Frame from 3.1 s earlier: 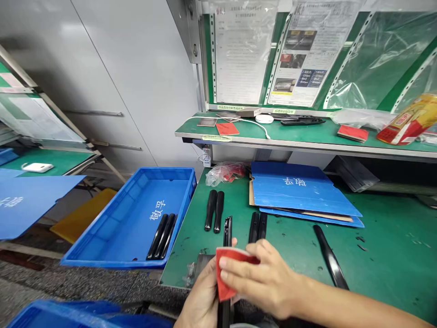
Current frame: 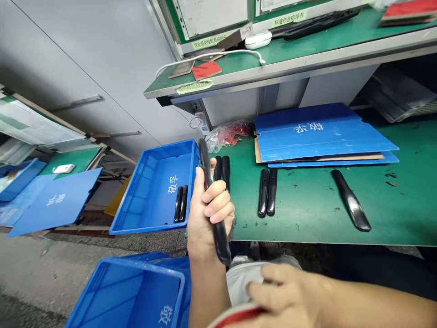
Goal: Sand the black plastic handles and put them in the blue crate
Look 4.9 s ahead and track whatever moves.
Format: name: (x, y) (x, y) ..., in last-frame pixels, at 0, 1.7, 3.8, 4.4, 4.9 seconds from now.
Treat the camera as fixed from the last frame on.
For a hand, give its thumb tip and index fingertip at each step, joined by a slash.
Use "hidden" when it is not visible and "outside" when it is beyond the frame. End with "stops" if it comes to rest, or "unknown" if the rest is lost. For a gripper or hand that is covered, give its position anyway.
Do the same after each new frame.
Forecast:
red and grey sanding pad: (236, 317) outside (216, 188) (263, 212) (238, 185)
black plastic handle: (214, 202) (258, 194) stops
black plastic handle: (351, 200) (351, 186) (221, 242) (190, 217) (182, 212)
left hand: (199, 173)/(213, 162) (354, 182)/(360, 179) (222, 226)/(219, 205) (179, 196)/(178, 191) (168, 200)/(169, 206)
right hand: outside/(230, 322) outside (227, 213)/(212, 202) (274, 212)/(250, 194) (247, 209)/(237, 195)

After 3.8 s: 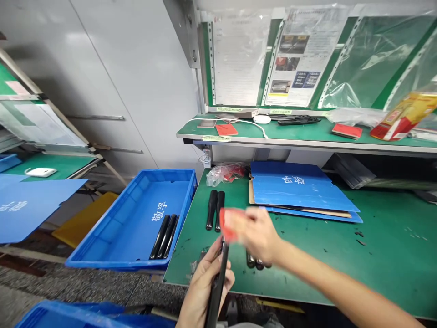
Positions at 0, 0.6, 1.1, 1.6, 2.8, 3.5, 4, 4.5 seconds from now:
red and grey sanding pad: (228, 224) (262, 252) (244, 224) (236, 219) (282, 292) (319, 323) (350, 265) (364, 276)
black plastic handle: (218, 282) (198, 249) (196, 241) (197, 247) (214, 265) (264, 248) (241, 227) (239, 222)
left hand: (227, 261)/(223, 241) (189, 226)/(190, 221) (185, 228)/(182, 234) (192, 225)/(185, 228) (209, 212)/(215, 203) (260, 211)/(268, 201) (251, 218)/(238, 210) (246, 215)/(241, 209)
right hand: (236, 247)/(223, 237) (272, 252)/(252, 234) (248, 247)/(245, 233) (245, 238)/(239, 222) (322, 260)/(303, 245) outside (362, 284)/(346, 259) (372, 291)/(355, 267)

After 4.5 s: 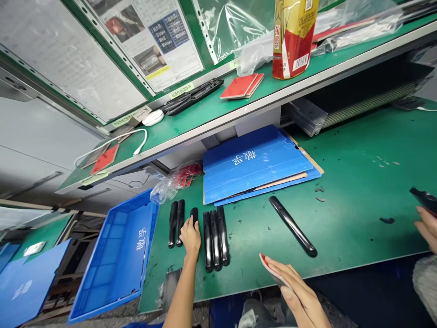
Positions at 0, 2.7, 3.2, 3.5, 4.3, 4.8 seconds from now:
red and grey sanding pad: (274, 272) (175, 253) (168, 261) (162, 268) outside (142, 315)
black plastic handle: (195, 230) (185, 218) stops
black plastic handle: (293, 226) (101, 315) (123, 293) (125, 296) (114, 302) (127, 318)
left hand: (197, 221)/(194, 216) outside/(101, 284) (107, 273)/(97, 286) (115, 274)/(100, 294) (107, 275)/(87, 292) (106, 306)/(131, 275)
right hand: (280, 288)/(265, 265) (171, 251)/(174, 247) unknown

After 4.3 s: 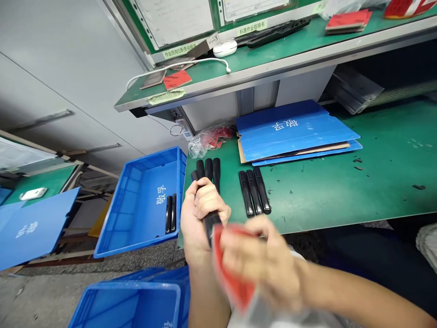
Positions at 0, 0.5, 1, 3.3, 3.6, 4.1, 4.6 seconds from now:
red and grey sanding pad: (232, 267) (294, 193) (296, 199) hidden hidden hidden hidden
black plastic handle: (207, 210) (225, 223) (241, 233) hidden hidden (238, 191) (238, 191)
left hand: (199, 185)/(194, 189) (226, 198)/(224, 188) (256, 221)/(240, 206) unknown
right hand: (256, 286)/(232, 270) (301, 211)/(281, 187) (309, 213)/(287, 182) unknown

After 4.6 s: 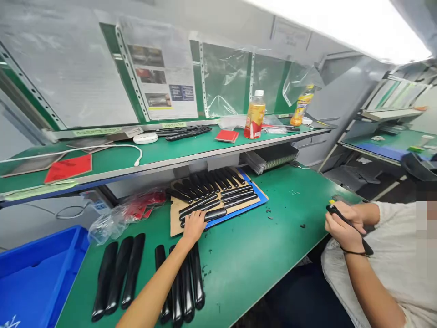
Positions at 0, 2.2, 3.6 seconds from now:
red and grey sanding pad: hidden (122, 282) outside
black plastic handle: (205, 217) outside outside
left hand: (210, 218)/(208, 211) outside outside
right hand: (349, 207)/(335, 200) (131, 286)/(122, 277) (119, 315)/(117, 292)

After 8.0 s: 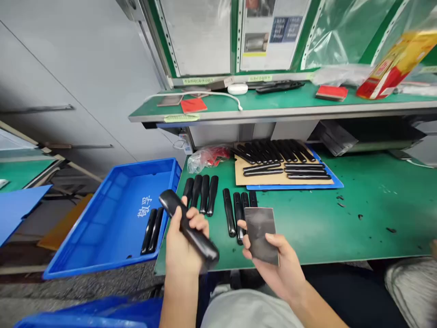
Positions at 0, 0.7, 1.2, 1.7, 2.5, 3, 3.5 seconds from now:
red and grey sanding pad: (262, 234) (237, 267) (259, 232) (227, 279) (250, 258) (253, 231) (195, 292)
black plastic handle: (189, 227) (206, 227) (204, 238) (202, 235) (183, 245) (181, 251) (161, 202)
left hand: (184, 207)/(187, 198) (199, 207)/(193, 219) (197, 207)/(190, 213) (198, 208)/(186, 220) (177, 209)/(164, 224) (155, 212)/(178, 204) (165, 192)/(168, 191)
right hand: (267, 230)/(247, 219) (245, 213)/(253, 198) (258, 248)/(253, 218) (238, 261)/(235, 244) (245, 267)/(245, 270) (251, 236)/(251, 215) (227, 270)/(219, 244)

